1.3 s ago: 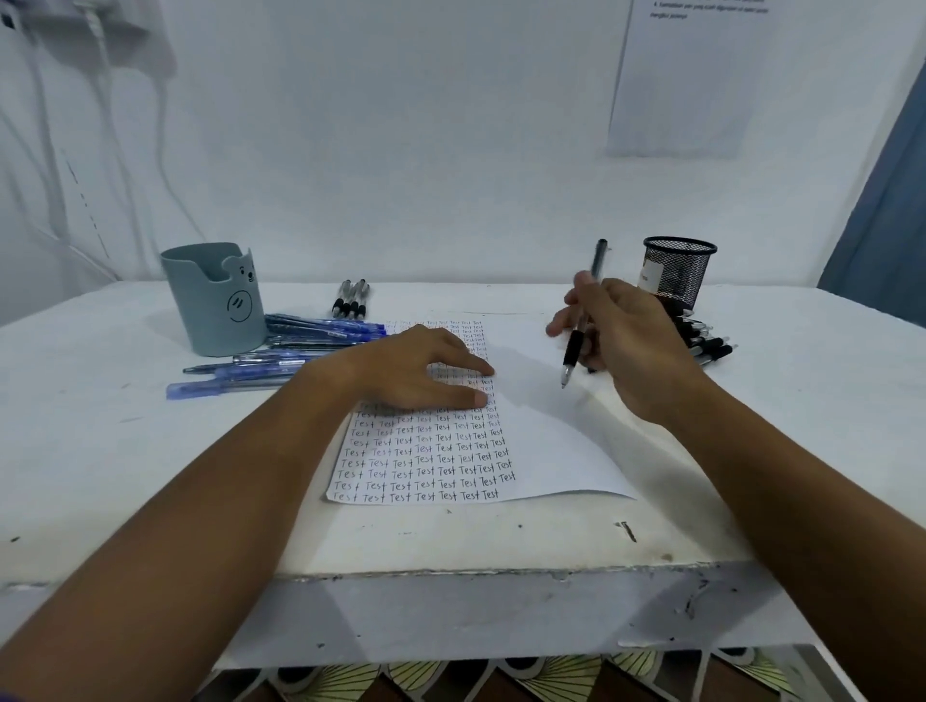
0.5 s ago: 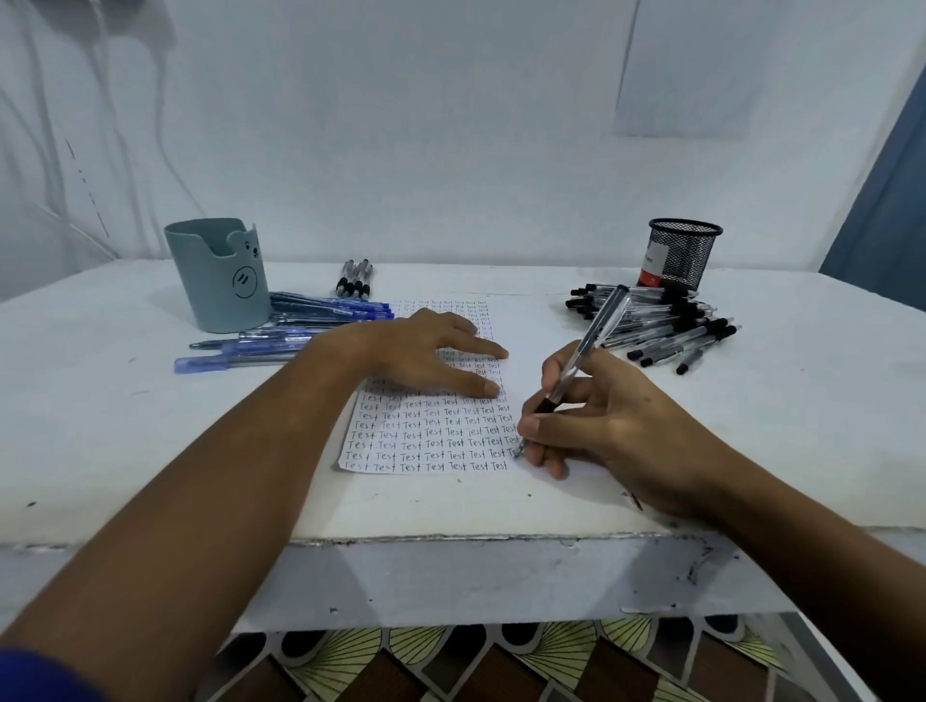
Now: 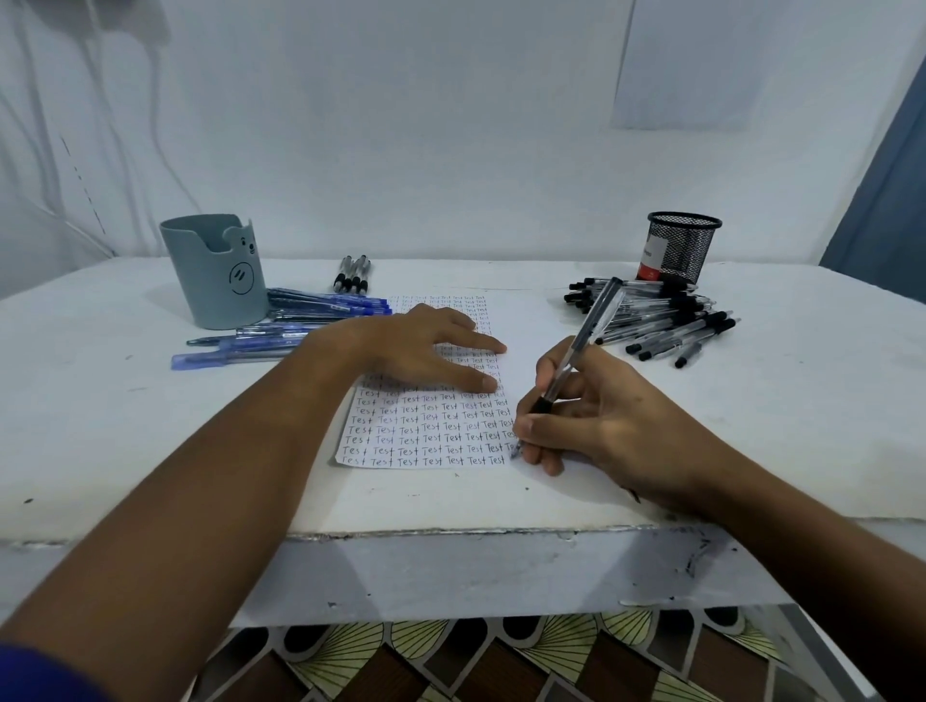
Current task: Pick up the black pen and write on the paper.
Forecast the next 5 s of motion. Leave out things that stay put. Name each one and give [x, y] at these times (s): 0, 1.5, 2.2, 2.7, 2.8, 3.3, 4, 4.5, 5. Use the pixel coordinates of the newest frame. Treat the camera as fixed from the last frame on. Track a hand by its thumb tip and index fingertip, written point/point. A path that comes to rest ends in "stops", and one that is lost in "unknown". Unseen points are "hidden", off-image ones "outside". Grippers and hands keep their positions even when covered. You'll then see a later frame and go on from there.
black pen with clear barrel: [570, 362] [573, 362] [577, 358] [568, 287] [556, 285] [542, 276] [518, 260] [343, 257] [349, 269]
left hand: [496, 387]/[509, 347] [494, 387]/[508, 347] [493, 364]/[500, 339] [438, 311]/[449, 307] [445, 309]/[451, 307] [483, 313]/[478, 317] [476, 292]/[465, 311] [325, 272]/[318, 288] [335, 277]/[323, 289]
right hand: [523, 426]/[542, 391] [529, 428]/[546, 389] [531, 421]/[549, 385] [556, 273]/[545, 304] [546, 273]/[545, 286] [554, 245]/[556, 260] [545, 244]/[560, 256] [588, 302]/[580, 297] [597, 301]/[583, 287]

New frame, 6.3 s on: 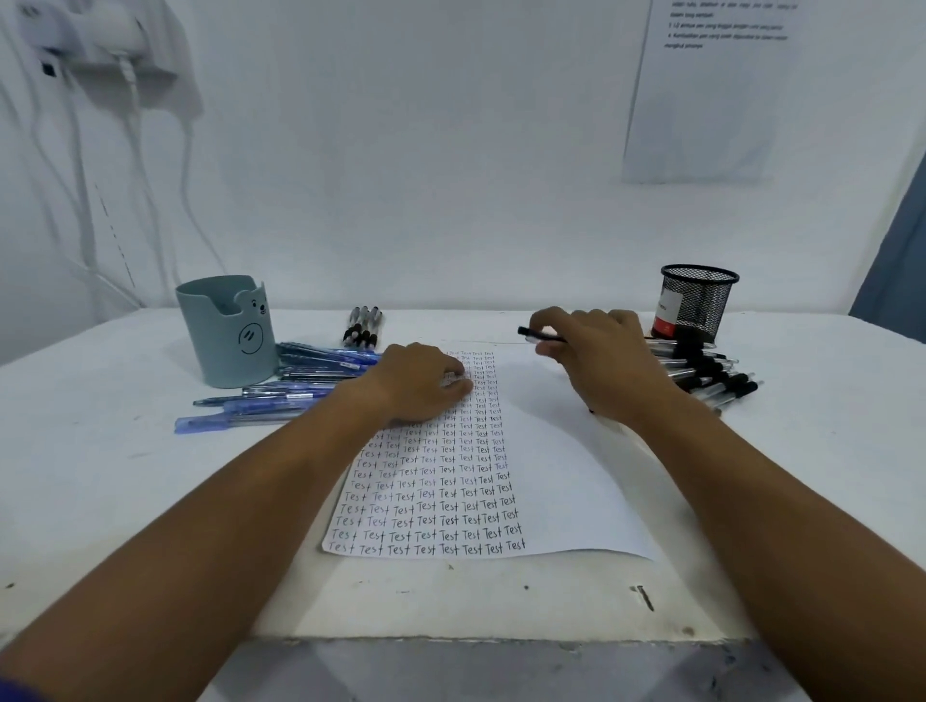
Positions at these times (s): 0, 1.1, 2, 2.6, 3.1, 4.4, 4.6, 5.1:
black pen with clear barrel: [576, 342] [531, 316] [524, 313] [522, 311] [523, 314] [528, 310] [529, 309] [546, 302]
white paper with handwritten words: [482, 440] [466, 464] stops
left hand: [472, 379]/[462, 377] [458, 384]/[450, 377] [454, 376]/[452, 372] stops
right hand: [544, 335]/[535, 323] [519, 311]/[537, 309] [495, 349]/[510, 326] [493, 347]/[506, 328] [492, 346]/[507, 327] [502, 345]/[513, 325] [503, 345]/[514, 327] [543, 290]/[529, 307]

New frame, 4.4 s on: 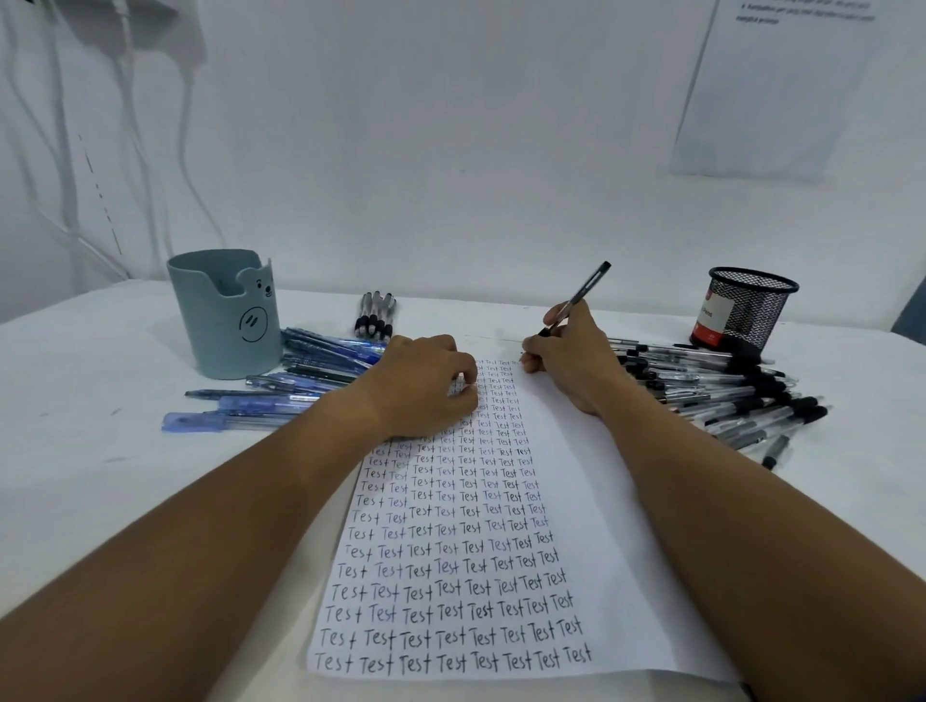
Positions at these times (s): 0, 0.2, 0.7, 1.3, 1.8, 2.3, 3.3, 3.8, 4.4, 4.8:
black pen with clear barrel: [567, 308] [569, 308] [591, 301] [553, 315] [456, 294] [366, 302] hidden hidden hidden hidden
black pen with clear barrel: hidden hidden hidden hidden hidden hidden [608, 322] [590, 332] [566, 312] [570, 314]
left hand: [483, 382]/[480, 373] [482, 383]/[480, 375] [482, 382]/[478, 375] [475, 340]/[465, 327] [430, 306]/[420, 322] [349, 305]/[338, 321] [422, 323]/[411, 312] [482, 387]/[478, 379] [486, 383]/[485, 371] [486, 382]/[484, 371]
right hand: [535, 346]/[550, 325] [536, 346]/[552, 327] [588, 288]/[570, 306] [546, 302]/[557, 307] [569, 316]/[571, 308] [612, 358]/[606, 356] [598, 320]/[578, 304] [577, 278]/[562, 262] [574, 289]/[582, 298] [529, 345]/[552, 326]

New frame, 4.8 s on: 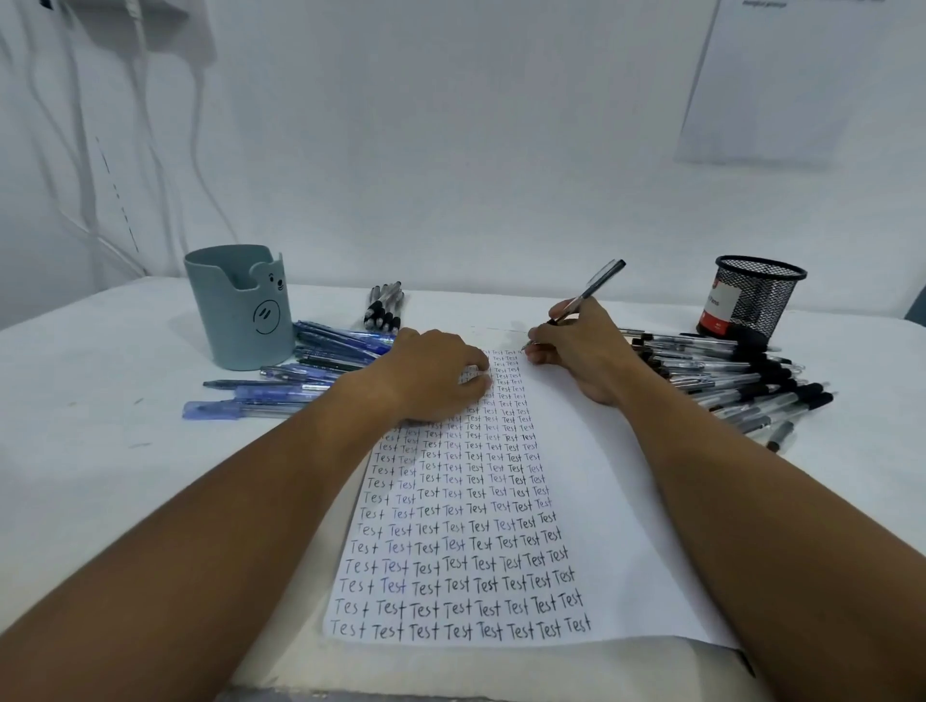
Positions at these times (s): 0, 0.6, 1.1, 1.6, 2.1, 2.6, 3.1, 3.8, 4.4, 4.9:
black pen with clear barrel: [574, 304] [568, 304] [568, 303] [571, 302] [571, 300] [573, 299] [585, 303] [585, 301] [553, 306] [395, 291]
left hand: [492, 371]/[490, 361] [492, 373]/[489, 359] [492, 372]/[491, 359] [490, 374]/[489, 359] [491, 374]/[490, 359] [491, 374]/[490, 359] [492, 374]/[491, 359] [491, 372]/[492, 360] [497, 327]/[482, 345] [389, 289]/[376, 307]
right hand: [534, 335]/[556, 316] [530, 341]/[549, 324] [528, 341]/[547, 324] [533, 343]/[549, 324] [536, 342]/[552, 324] [538, 339]/[554, 322] [546, 334]/[565, 317] [607, 272]/[593, 290] [567, 280]/[587, 271] [640, 347]/[631, 343]

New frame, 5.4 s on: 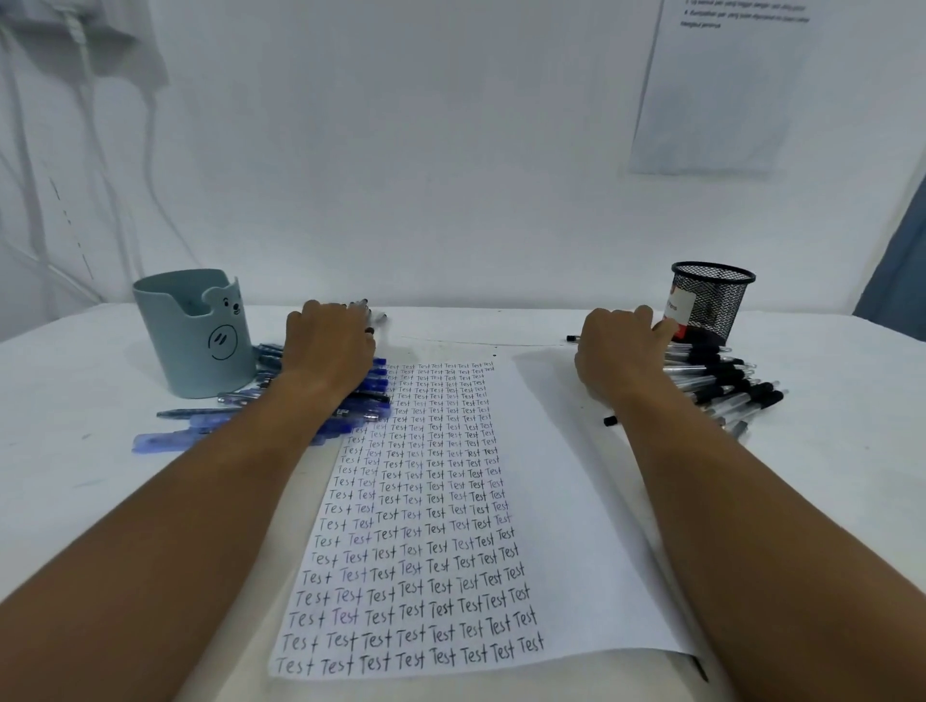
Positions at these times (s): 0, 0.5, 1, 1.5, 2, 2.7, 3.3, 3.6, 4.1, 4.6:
black pen with clear barrel: [619, 342] [565, 350] [538, 371] [524, 306] [558, 313] [539, 312] stops
left hand: [362, 323]/[352, 322] [365, 331]/[348, 332] [402, 343]/[391, 358] [411, 339]/[395, 355] [457, 379]/[444, 367] [458, 389]/[450, 381] stops
right hand: [607, 350]/[599, 350] [538, 338]/[514, 342] [528, 359]/[502, 365] [510, 286]/[500, 275] [548, 287]/[556, 254] [502, 346]/[516, 331] [497, 358]/[513, 337] [496, 357]/[512, 340] [503, 355]/[519, 337] [504, 357]/[517, 338]

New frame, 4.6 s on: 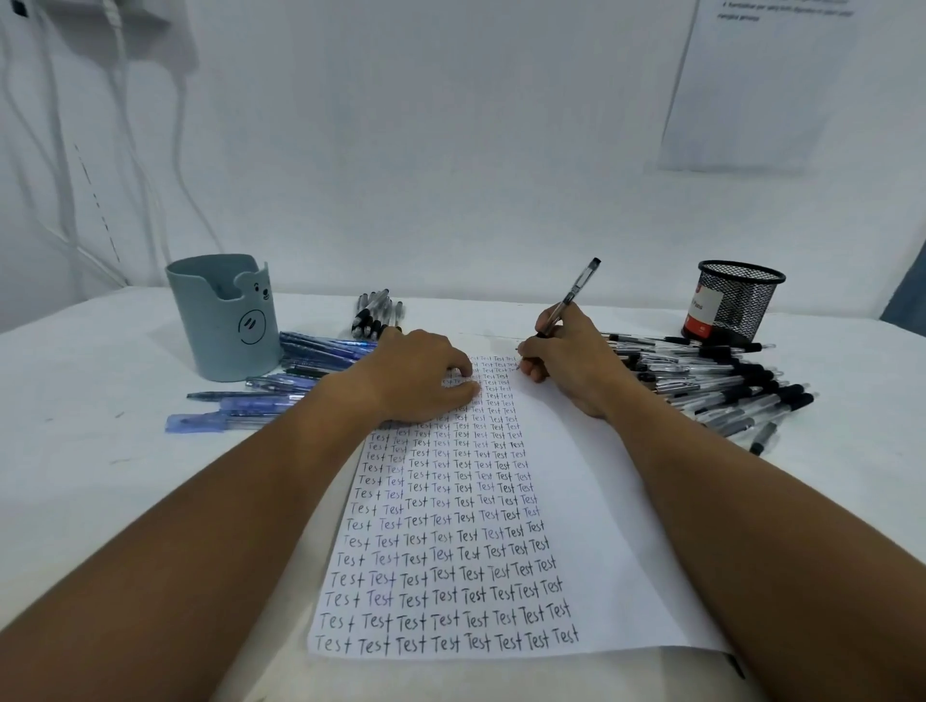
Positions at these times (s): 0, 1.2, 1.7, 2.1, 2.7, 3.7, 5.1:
black pen with clear barrel: [561, 307] [561, 307] [565, 309] [557, 309] [537, 305] [390, 309] hidden
black pen with clear barrel: hidden hidden hidden hidden hidden [642, 339] [563, 292]
left hand: [484, 379]/[472, 369] [481, 379]/[472, 368] [482, 371]/[470, 363] [477, 351]/[466, 343] [484, 332]/[467, 347] [383, 306]/[374, 316] [474, 364]/[458, 359]
right hand: [527, 350]/[541, 332] [527, 351]/[541, 333] [560, 298]/[568, 299] [570, 277]/[569, 297] [547, 272]/[544, 302] [623, 355]/[615, 348] [567, 286]/[549, 280]

